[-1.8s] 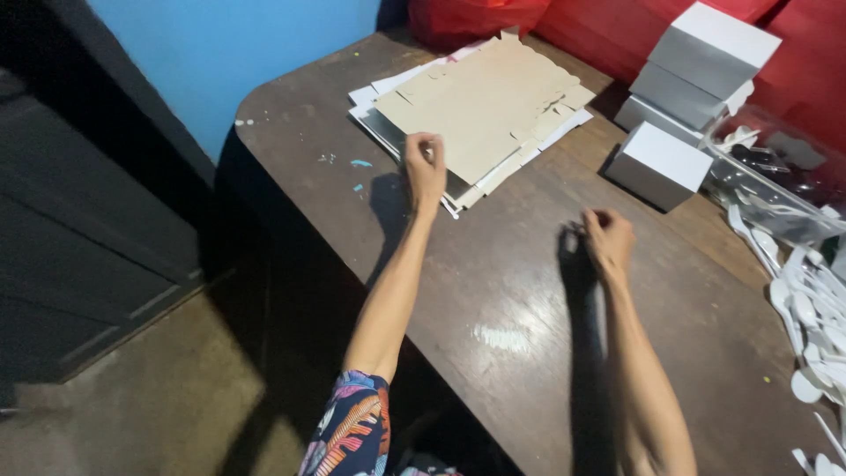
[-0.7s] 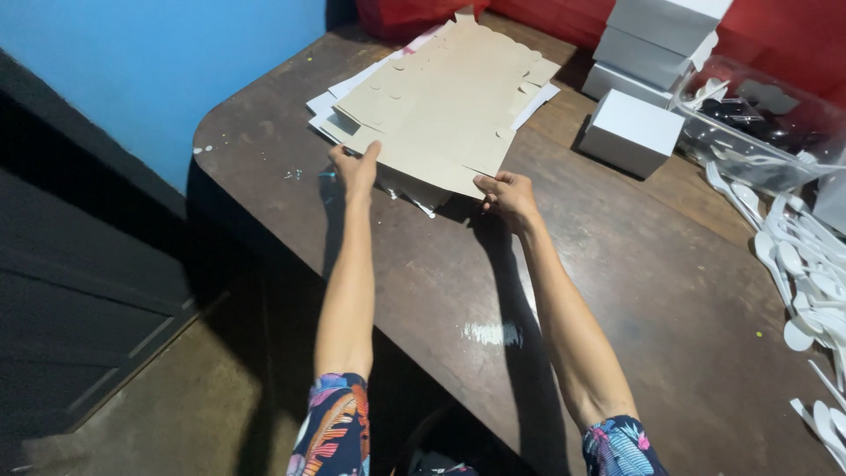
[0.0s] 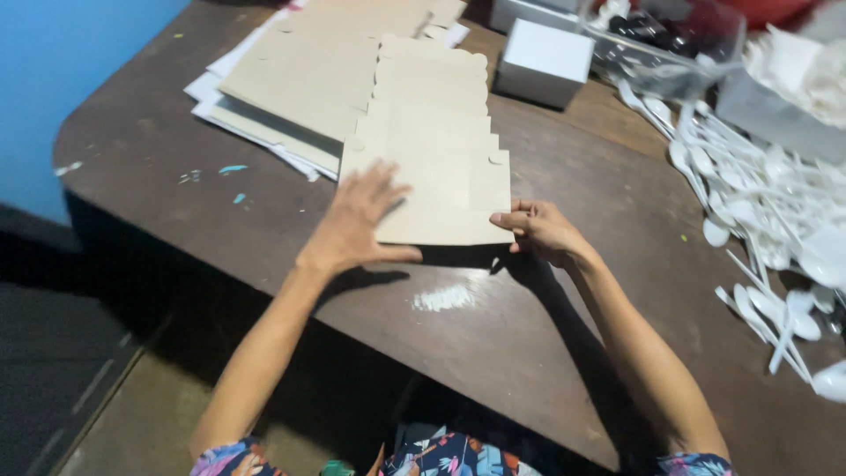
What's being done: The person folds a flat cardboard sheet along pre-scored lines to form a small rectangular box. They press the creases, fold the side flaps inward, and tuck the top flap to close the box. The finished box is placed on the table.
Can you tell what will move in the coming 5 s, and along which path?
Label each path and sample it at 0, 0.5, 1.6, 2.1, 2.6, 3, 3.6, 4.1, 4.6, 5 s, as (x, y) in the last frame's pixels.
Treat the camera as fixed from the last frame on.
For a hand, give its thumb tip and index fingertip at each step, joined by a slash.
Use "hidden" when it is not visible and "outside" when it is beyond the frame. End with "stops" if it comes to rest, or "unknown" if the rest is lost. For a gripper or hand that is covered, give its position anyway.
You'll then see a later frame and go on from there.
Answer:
beige and white cardboard box blank with scalloped edge: (428, 148) (555, 255) (652, 270) (658, 274) (656, 277) (662, 278) (666, 278) (660, 270) (659, 266) (652, 269)
left hand: (417, 264)/(413, 194) (470, 356)/(523, 331) (595, 327)/(630, 308) (594, 340)/(613, 316) (529, 323)/(557, 301) (588, 405)/(597, 332) (556, 409)/(582, 333) (605, 349)/(614, 281) (566, 337)/(588, 270) (534, 326)/(549, 281)
right hand: (493, 219)/(498, 217) (603, 367)/(610, 325) (621, 350)/(628, 314) (605, 351)/(615, 306) (603, 350)/(611, 306) (600, 352)/(604, 310) (620, 415)/(624, 358) (588, 355)/(604, 290) (583, 346)/(600, 273) (584, 346)/(599, 305)

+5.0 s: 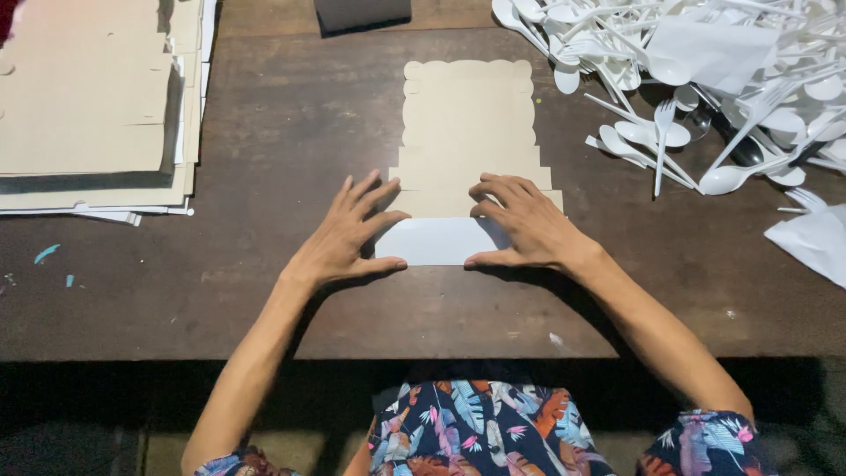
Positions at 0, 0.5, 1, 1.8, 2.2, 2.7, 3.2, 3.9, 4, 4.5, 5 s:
beige and white cardboard box blank with scalloped edge: (468, 169) (460, 162) (449, 149) (453, 153) (453, 146) (446, 150) (449, 150) (457, 150) stops
left hand: (410, 270)/(410, 217) (409, 241)/(406, 216) (397, 164)/(357, 129) (464, 204)/(445, 139) (460, 208)/(442, 141) (416, 221)/(404, 156) (416, 220)/(408, 153) stops
right hand: (468, 264)/(472, 216) (519, 215)/(507, 190) (461, 106)/(466, 64) (455, 198)/(444, 138) (457, 221)/(443, 140) (451, 217)/(441, 143) (427, 216)/(423, 135) (523, 211)/(524, 142) (538, 213)/(542, 140) (425, 223)/(428, 148) (518, 207)/(525, 140)

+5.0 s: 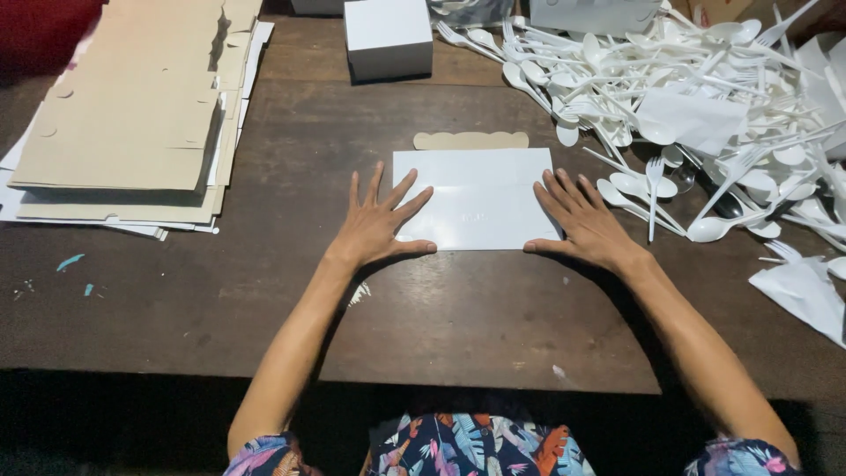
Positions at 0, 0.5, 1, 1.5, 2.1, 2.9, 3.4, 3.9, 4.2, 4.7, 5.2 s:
beige and white cardboard box blank with scalloped edge: (473, 193) (475, 193) (482, 193) (480, 212) (481, 244) (471, 234) (477, 240) (464, 287) (488, 278) (488, 279) (488, 268)
left hand: (436, 250)/(432, 192) (445, 237)/(431, 165) (445, 235)/(442, 144) (440, 283)/(461, 265) (457, 285)/(429, 204) (426, 223)/(419, 183) (414, 235)/(418, 199) (408, 226)/(442, 214) (408, 256)/(449, 224) (472, 261)/(472, 224) (479, 256)/(489, 211)
right hand: (526, 247)/(534, 186) (532, 248)/(539, 189) (537, 240)/(555, 172) (612, 169)/(577, 152) (497, 185)/(536, 146) (522, 190)/(546, 150) (533, 217)/(539, 209) (535, 273)/(516, 259) (551, 248)/(530, 237) (529, 254)/(519, 241) (484, 249)/(492, 212)

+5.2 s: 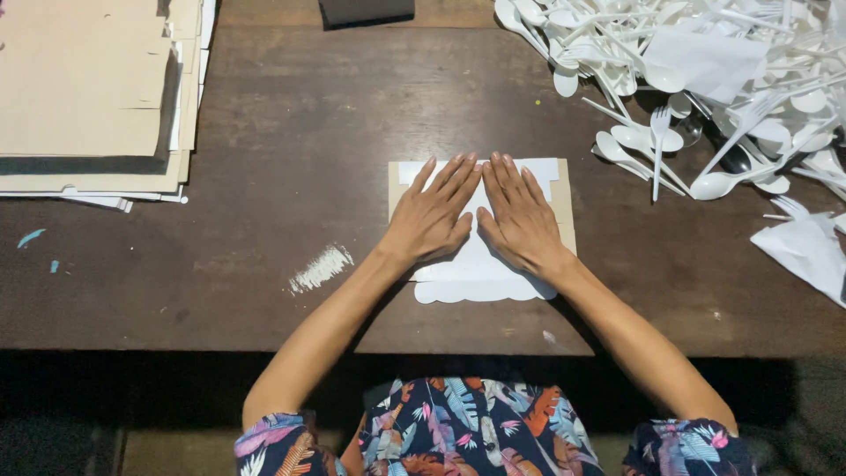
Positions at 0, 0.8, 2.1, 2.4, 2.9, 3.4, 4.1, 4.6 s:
beige and white cardboard box blank with scalloped edge: (481, 229) (486, 227) (481, 228) (481, 230) (481, 228) (487, 219) (479, 196) (483, 194)
left hand: (471, 216)/(482, 167) (469, 239)/(453, 168) (452, 263)/(442, 171) (451, 272)/(439, 175) (456, 319)/(468, 207) (456, 260)/(474, 212) (462, 215)/(479, 136) (460, 148)/(455, 116)
right hand: (477, 208)/(485, 168) (514, 208)/(545, 167) (489, 221)/(514, 166) (503, 257)/(510, 173) (507, 251)/(508, 177) (541, 190)/(511, 171) (527, 147)/(539, 107) (519, 134)/(540, 107)

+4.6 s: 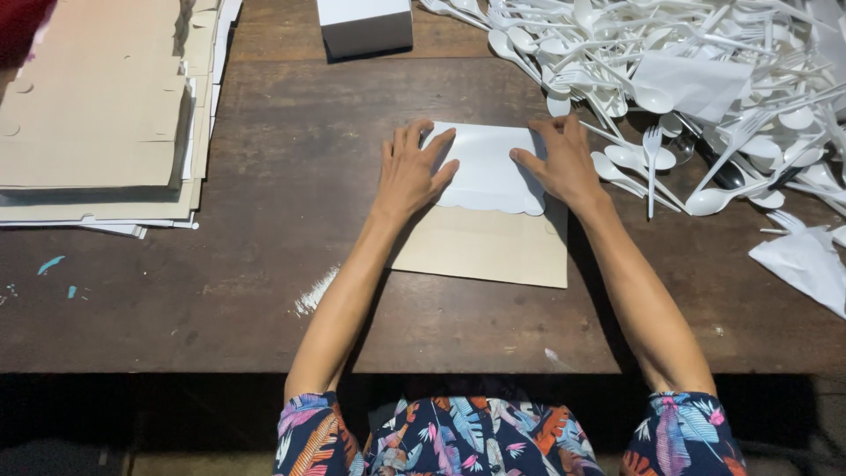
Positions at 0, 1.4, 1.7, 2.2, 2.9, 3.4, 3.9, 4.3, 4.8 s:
beige and white cardboard box blank with scalloped edge: (481, 209) (485, 212) (487, 213) (486, 216) (482, 227) (482, 229) (485, 261) stops
left hand: (458, 165)/(453, 134) (481, 190)/(436, 138) (480, 192)/(435, 138) (476, 192)/(435, 140) (458, 234)/(456, 175) (458, 126)/(427, 118) (483, 189)/(465, 145) (476, 190)/(466, 144) (484, 192)/(461, 141)
right hand: (514, 151)/(534, 125) (486, 169)/(493, 138) (517, 165)/(538, 135) (462, 169)/(476, 137) (508, 227)/(508, 172) (511, 127)/(526, 111) (497, 155)/(520, 141) (463, 168)/(470, 138) (490, 170)/(508, 138)

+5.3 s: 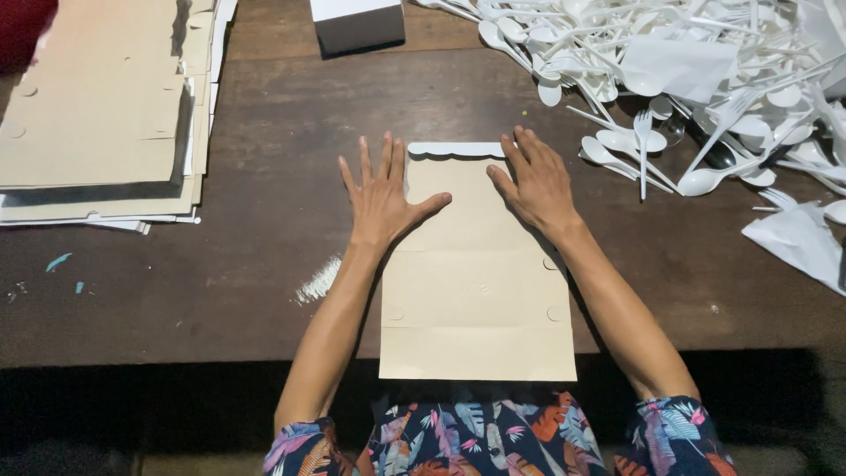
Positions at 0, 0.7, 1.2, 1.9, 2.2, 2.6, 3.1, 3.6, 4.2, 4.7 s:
beige and white cardboard box blank with scalloped edge: (476, 259) (477, 254) (480, 254) (480, 250) (480, 248) (480, 248) (478, 251) (478, 247) (472, 241) (481, 233)
left hand: (455, 198)/(402, 142) (460, 191)/(406, 144) (487, 195)/(436, 133) (426, 148)/(427, 121) (439, 152)/(434, 124) (441, 202)/(433, 143) (440, 148)/(433, 120) (439, 200)/(422, 146) (442, 271)/(390, 211) (404, 218)/(386, 189)
right hand: (488, 165)/(503, 137) (439, 147)/(465, 126) (445, 149)/(460, 122) (439, 156)/(438, 132) (438, 153)/(438, 129) (439, 152)/(439, 129) (438, 158)/(438, 134) (437, 151)/(437, 129) (438, 154)/(439, 150) (431, 169)/(431, 148)

